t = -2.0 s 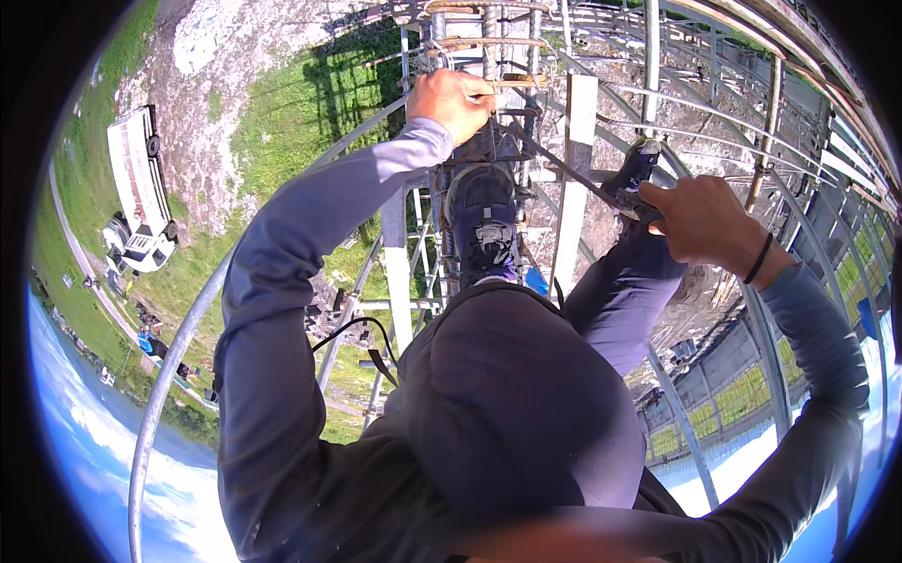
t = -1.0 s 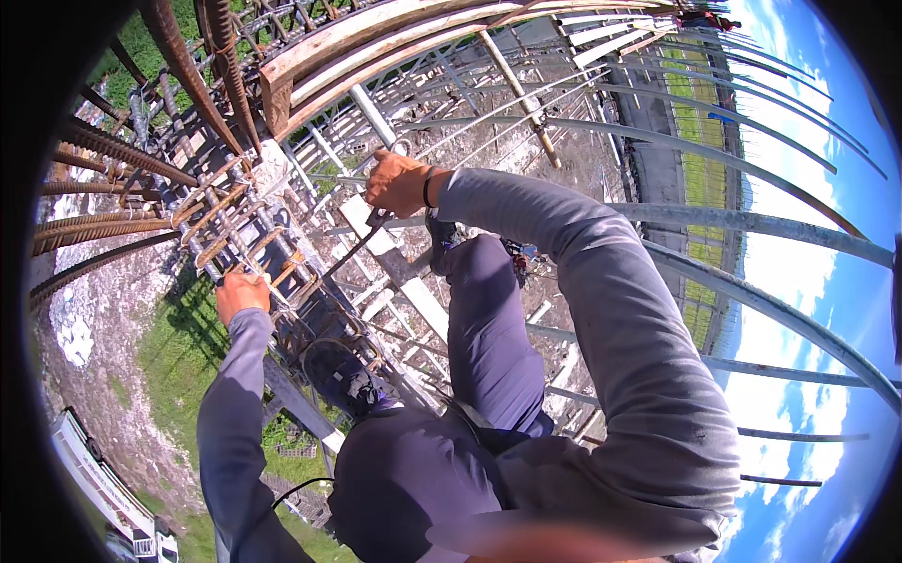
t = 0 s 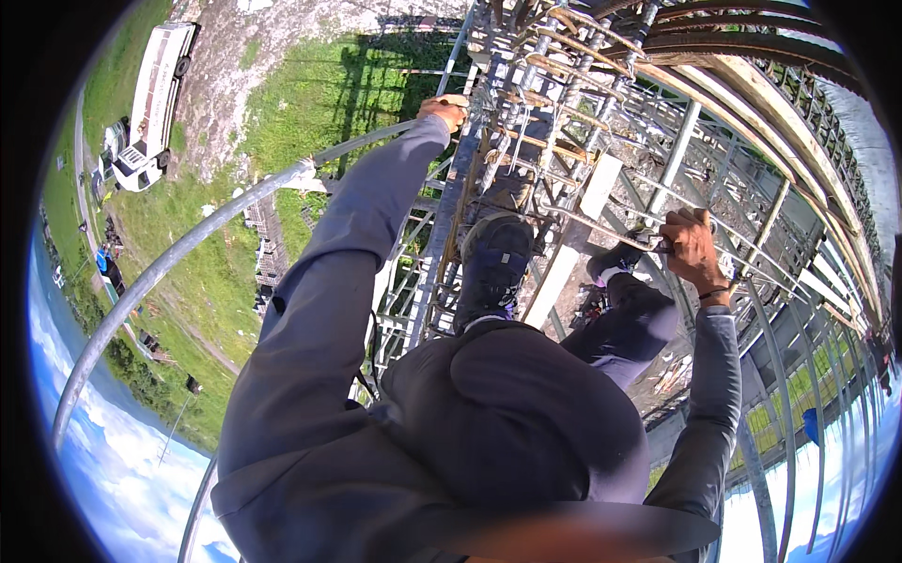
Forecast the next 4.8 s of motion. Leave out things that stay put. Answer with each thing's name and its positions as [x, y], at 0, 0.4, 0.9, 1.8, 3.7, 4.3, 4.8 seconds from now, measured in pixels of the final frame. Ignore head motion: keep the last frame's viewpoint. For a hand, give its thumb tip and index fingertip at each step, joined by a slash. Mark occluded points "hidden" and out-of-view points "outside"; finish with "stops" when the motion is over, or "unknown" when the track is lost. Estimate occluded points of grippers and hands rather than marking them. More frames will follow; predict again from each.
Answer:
rebar tying hook with looped handle: [620, 236] [644, 227] [622, 216] [618, 203] [653, 192] [690, 291] [682, 238]
thin silver tie wire: hidden hidden [456, 119] [380, 32] [583, 182] [627, 206] [564, 228]
left hand: [463, 109]/[464, 103] [482, 107]/[476, 107] [459, 127]/[456, 121] [403, 19]/[401, 27] [584, 187]/[597, 162] [638, 187]/[640, 187] [559, 224]/[562, 235]
right hand: [670, 246]/[664, 238] [602, 251]/[611, 257] [586, 239]/[595, 248] [575, 218]/[576, 216] [650, 244]/[663, 223] [670, 291]/[664, 283] [667, 250]/[650, 242]

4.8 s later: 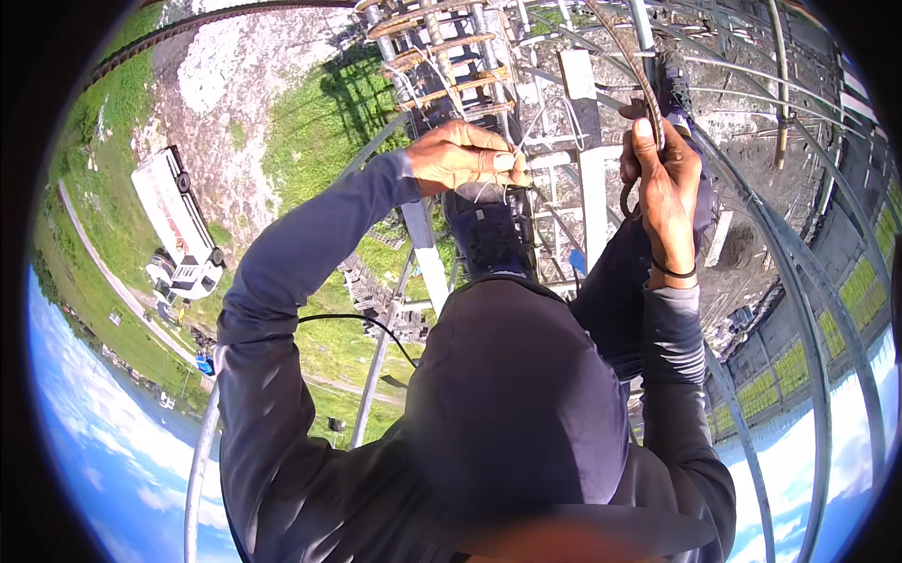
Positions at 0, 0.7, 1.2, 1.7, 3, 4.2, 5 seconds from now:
rebar tying hook with looped handle: [650, 99] [608, 122] [617, 135] [606, 134] [597, 100] [649, 51] [589, 85]
thin silver tie wire: [513, 158] [505, 140] [514, 106] [463, 131] [483, 95] [470, 63] hidden
left hand: [502, 158]/[518, 164] [503, 131]/[507, 139] [497, 104]/[511, 106] [447, 113]/[450, 117] [469, 91]/[529, 61] [464, 64]/[483, 48] [469, 42]/[461, 39]
right hand: [636, 122]/[618, 122] [617, 173]/[605, 167] [623, 181]/[611, 175] [625, 180]/[617, 160] [632, 121]/[639, 148] [668, 34]/[709, 63] [618, 57]/[673, 61]

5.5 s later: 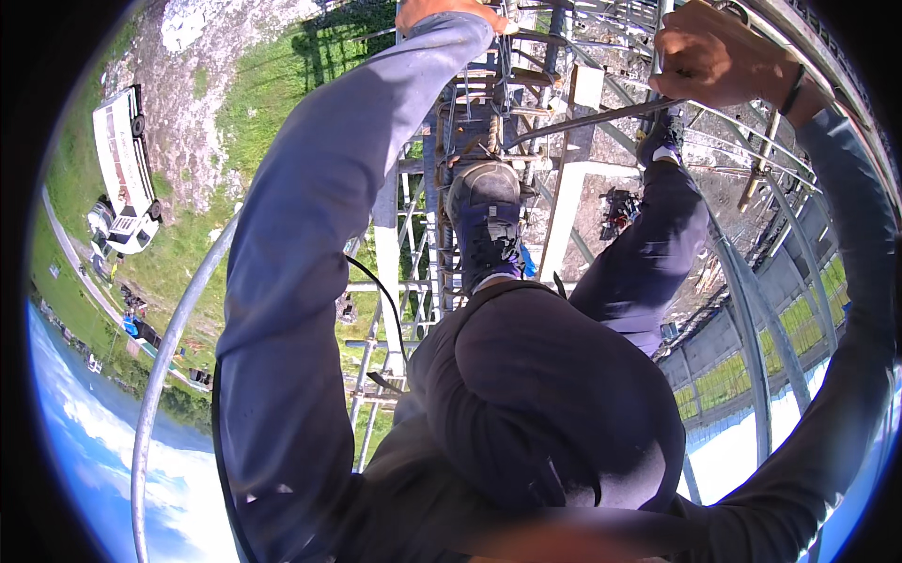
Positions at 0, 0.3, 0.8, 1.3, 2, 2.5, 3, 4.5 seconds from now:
rebar tying hook with looped handle: [620, 113] [594, 154] [692, 153] [651, 155] [632, 124] [597, 105] [634, 144] [588, 155]
thin silver tie wire: hidden hidden hidden [412, 73] [474, 113] [535, 162] [520, 184] [463, 56]
left hand: [507, 11]/[495, 16] [385, 12]/[384, 7] [434, 66]/[422, 63] [424, 81]/[418, 70] [362, 51]/[375, 33] [529, 170]/[530, 159] [507, 181]/[500, 207] [459, 22]/[481, 31]
right hand: [656, 72]/[687, 65] [648, 186]/[679, 157] [655, 202]/[660, 211] [623, 202]/[623, 211] [587, 163]/[579, 157] [579, 152]/[574, 158] [574, 179]/[565, 177] [607, 189]/[584, 175]

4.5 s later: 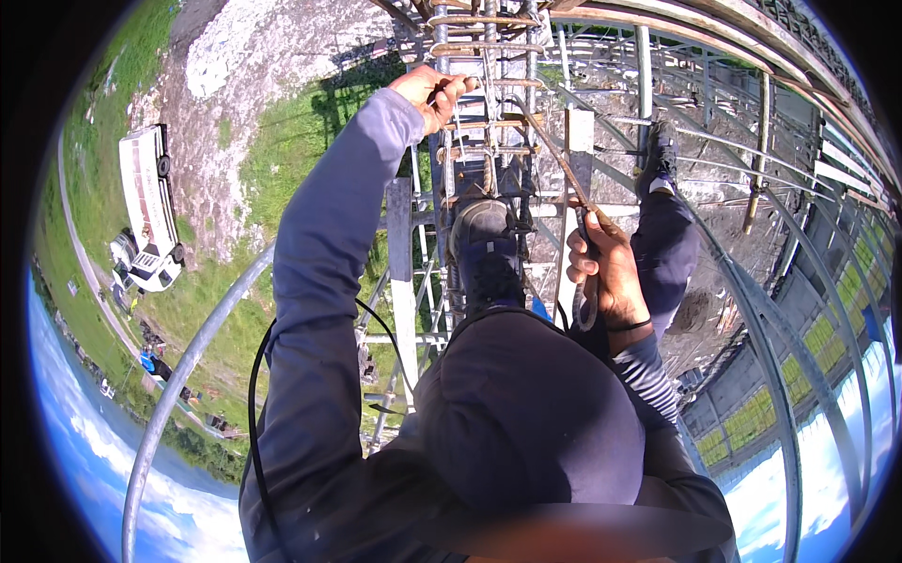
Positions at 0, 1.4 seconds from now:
thin silver tie wire: [458, 107] [518, 103]
left hand: [452, 76]/[471, 83] [517, 99]/[537, 107]
right hand: [595, 215]/[574, 205] [585, 217]/[581, 223]

